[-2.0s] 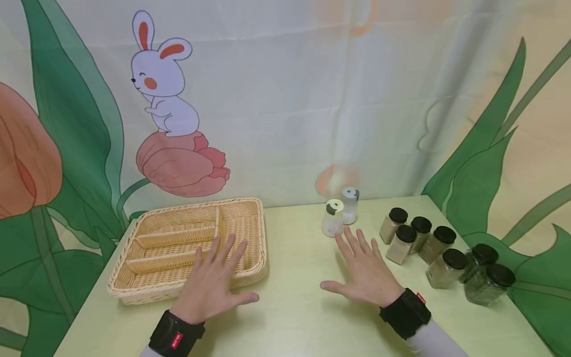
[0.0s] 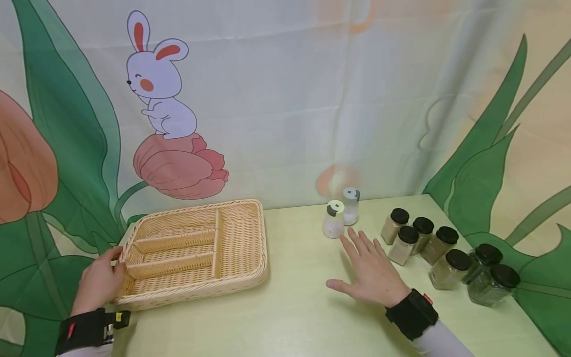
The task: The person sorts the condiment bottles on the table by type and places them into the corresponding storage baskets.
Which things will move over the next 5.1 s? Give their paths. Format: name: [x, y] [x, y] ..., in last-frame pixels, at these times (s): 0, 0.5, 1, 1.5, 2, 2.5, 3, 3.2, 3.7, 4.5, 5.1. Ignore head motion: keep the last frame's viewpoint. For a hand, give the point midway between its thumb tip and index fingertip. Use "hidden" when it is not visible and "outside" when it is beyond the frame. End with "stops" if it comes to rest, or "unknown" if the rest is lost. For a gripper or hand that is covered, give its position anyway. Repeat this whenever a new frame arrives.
wicker divided basket: [194, 251] [207, 255] [235, 259] [251, 267] [267, 276] [275, 283] stops
left hand: [127, 250] [142, 251] [170, 255] [189, 264] [204, 275] [210, 282] [211, 280] [209, 277] [212, 263] [241, 276] [251, 286]

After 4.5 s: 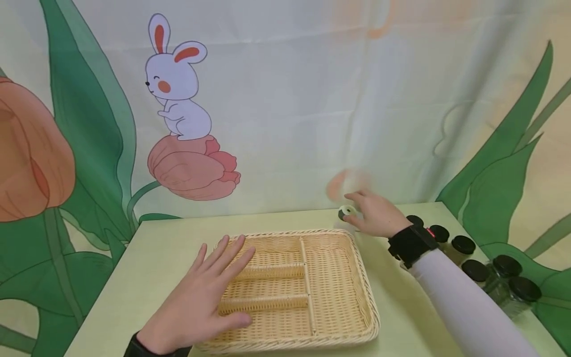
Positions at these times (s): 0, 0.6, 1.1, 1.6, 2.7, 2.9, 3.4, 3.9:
shaker with pale yellow lid: [344, 219] [344, 219] [344, 219] [344, 219] [341, 217] [340, 213] [337, 211] [332, 243]
left hand: [254, 279] [263, 289] [266, 292] [265, 294] unknown
right hand: [342, 206] [335, 209] [337, 212] [337, 212] [335, 209] [336, 204] [338, 199] [331, 229]

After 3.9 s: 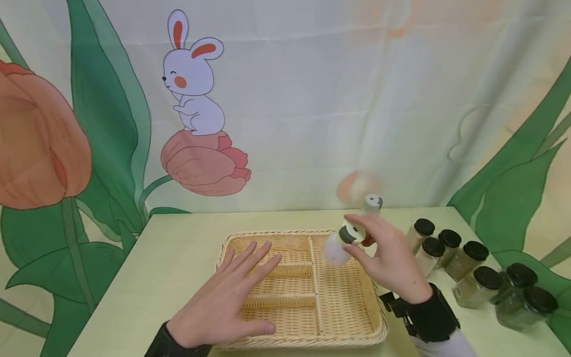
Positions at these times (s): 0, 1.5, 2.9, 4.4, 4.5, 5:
shaker with pale yellow lid: [344, 243] [307, 280] [290, 291] [288, 292] stops
left hand: [278, 286] [295, 278] [302, 282] [301, 282] stops
right hand: [342, 229] [304, 266] [288, 280] stops

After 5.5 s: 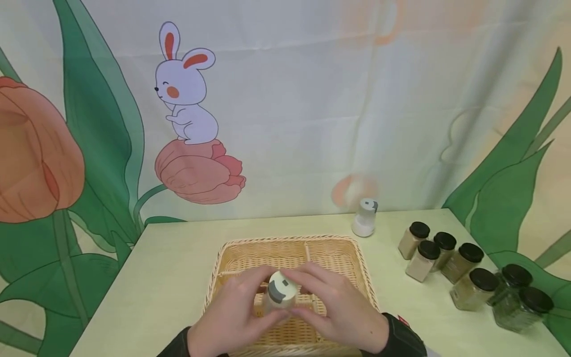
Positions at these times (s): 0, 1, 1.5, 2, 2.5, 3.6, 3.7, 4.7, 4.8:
shaker with pale yellow lid: [279, 296] [261, 265] [250, 249] [245, 244] [242, 247] [238, 252] stops
left hand: [290, 289] [266, 261] [253, 243] [249, 237] [246, 240] [241, 251] stops
right hand: [284, 286] [323, 258] [347, 231] [357, 212] [358, 208] [359, 200] stops

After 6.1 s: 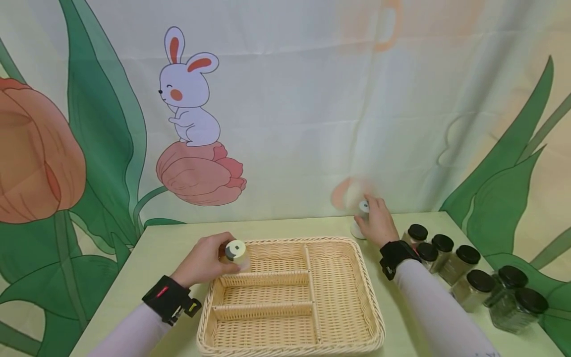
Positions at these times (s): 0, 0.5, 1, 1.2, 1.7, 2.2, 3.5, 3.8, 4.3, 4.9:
shaker with blue-grey lid: [361, 219] [361, 219] [361, 219] [361, 219] [361, 219] [361, 219] [361, 218] [365, 215] [365, 214] [345, 235]
left hand: [241, 258] [242, 257] [242, 257] [242, 257] [242, 256] [242, 257] [242, 253] [241, 248] [244, 245] [263, 238]
right hand: [358, 204] [359, 205] [359, 207] [359, 207] [359, 207] [359, 207] [358, 205] [361, 202] [360, 200] [341, 222]

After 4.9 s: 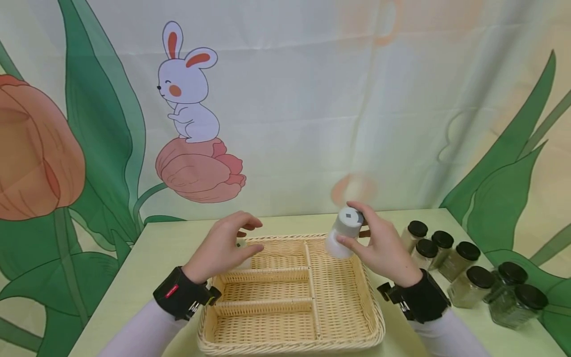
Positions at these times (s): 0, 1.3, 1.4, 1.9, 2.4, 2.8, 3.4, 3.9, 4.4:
shaker with blue-grey lid: [344, 232] [315, 257] [316, 257] [316, 259] [315, 261] [315, 260] [314, 257] [312, 255] [306, 249]
left hand: [263, 235] [316, 259] [318, 259] [320, 258] [320, 258] [318, 257] [317, 253] [316, 250] [310, 244]
right hand: [341, 219] [313, 248] [313, 249] [313, 250] [312, 251] [311, 250] [313, 247] [317, 247] [328, 247]

